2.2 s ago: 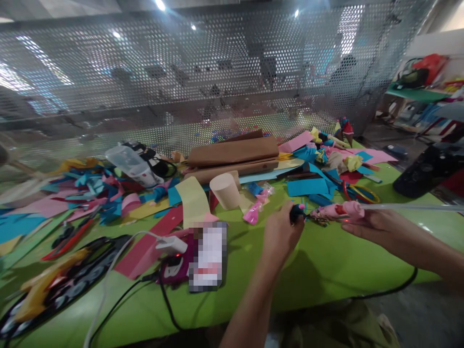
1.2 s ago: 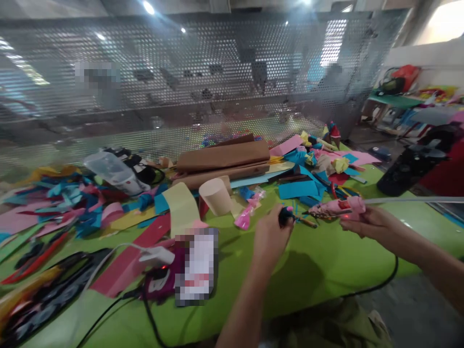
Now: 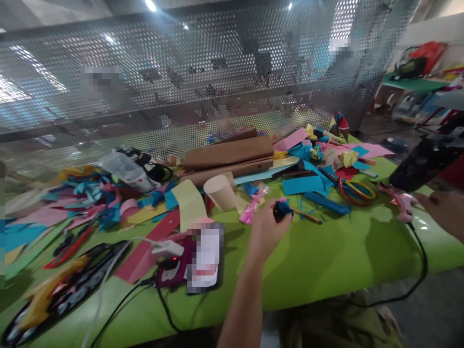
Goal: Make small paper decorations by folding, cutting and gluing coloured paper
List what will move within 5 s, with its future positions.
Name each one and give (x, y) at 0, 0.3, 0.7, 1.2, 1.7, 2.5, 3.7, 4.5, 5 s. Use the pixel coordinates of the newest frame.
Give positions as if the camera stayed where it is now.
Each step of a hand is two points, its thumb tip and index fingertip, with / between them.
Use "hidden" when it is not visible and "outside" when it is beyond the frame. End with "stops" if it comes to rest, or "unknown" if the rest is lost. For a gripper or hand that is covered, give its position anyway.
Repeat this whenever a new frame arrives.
blue paper decoration with pink trim: (281, 210) (282, 209) (283, 208) (283, 209) (284, 210) (284, 211) (290, 207) stops

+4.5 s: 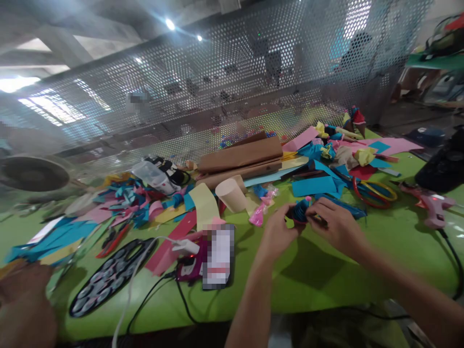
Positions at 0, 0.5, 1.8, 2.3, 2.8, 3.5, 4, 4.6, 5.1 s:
blue paper decoration with pink trim: (299, 212) (299, 211) (296, 209) (306, 216) (300, 218) (303, 224) (305, 223) (303, 221) (302, 218)
left hand: (302, 224)/(301, 209) (302, 224)/(301, 208) (302, 220)/(297, 205) (310, 230)/(305, 207) (303, 222)/(304, 207) (303, 222)/(306, 213) (304, 221)/(304, 220) (306, 225)/(305, 220) (309, 223)/(308, 222)
right hand: (311, 217)/(307, 218) (312, 217)/(308, 218) (314, 216)/(313, 212) (306, 229)/(298, 216) (306, 228)/(299, 222) (304, 231)/(301, 224) (304, 230)/(299, 224) (305, 229)/(302, 223) (308, 228)/(303, 224)

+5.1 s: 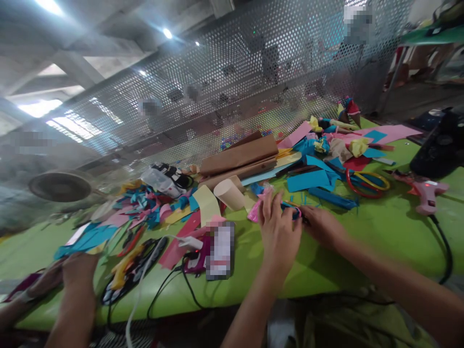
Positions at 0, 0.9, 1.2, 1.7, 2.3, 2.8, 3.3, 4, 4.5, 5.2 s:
blue paper decoration with pink trim: (294, 212) (293, 210) (293, 211) (296, 205) (296, 204) (296, 204) (296, 204) (295, 205) (296, 208) (270, 199)
left hand: (298, 215)/(297, 215) (297, 214)/(299, 215) (299, 216)/(297, 213) (299, 218)/(285, 197) (299, 214)/(294, 202) (294, 212)/(295, 203) (292, 211)/(294, 202) (293, 212)/(294, 202) (303, 221)/(297, 203) (282, 206)/(283, 204)

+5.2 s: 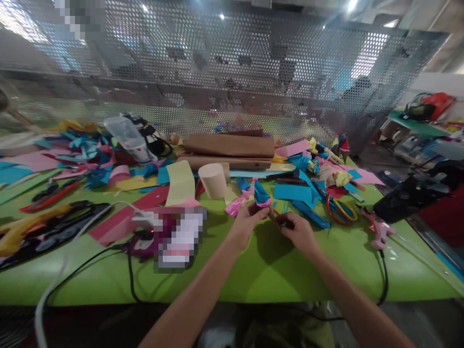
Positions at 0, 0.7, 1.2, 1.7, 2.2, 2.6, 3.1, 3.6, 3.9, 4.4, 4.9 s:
blue paper decoration with pink trim: (261, 198) (268, 200) (268, 199) (272, 199) (267, 198) (262, 196) (265, 197) (266, 198) (268, 199) (274, 203) (274, 200)
small brown rolled paper piece: (283, 220) (285, 221) (280, 222) (283, 224) (283, 222) (283, 222) (282, 222) (283, 223) (283, 223) (287, 217) (293, 217)
left hand: (271, 209)/(271, 207) (277, 214)/(275, 207) (280, 218)/(278, 210) (280, 219)/(278, 211) (277, 216)/(273, 206) stops
right hand: (282, 227)/(276, 223) (276, 224)/(275, 223) (277, 223)/(275, 227) (276, 226)/(275, 230) (276, 225)/(276, 227) (278, 226)/(274, 225) (282, 228)/(274, 227) (280, 227)/(273, 225) (282, 227)/(274, 222) (281, 221)/(279, 216) (286, 215)/(285, 215)

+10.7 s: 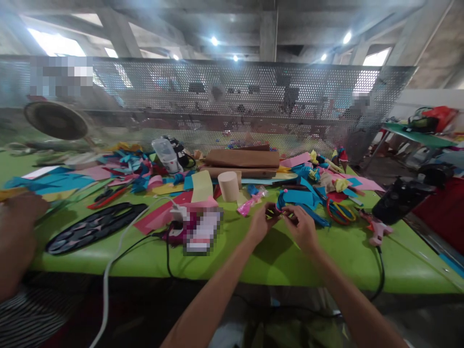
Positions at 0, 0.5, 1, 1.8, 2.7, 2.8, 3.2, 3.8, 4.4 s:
small brown rolled paper piece: (291, 217) (290, 215) (290, 215) (291, 216) (286, 217) (285, 219) stops

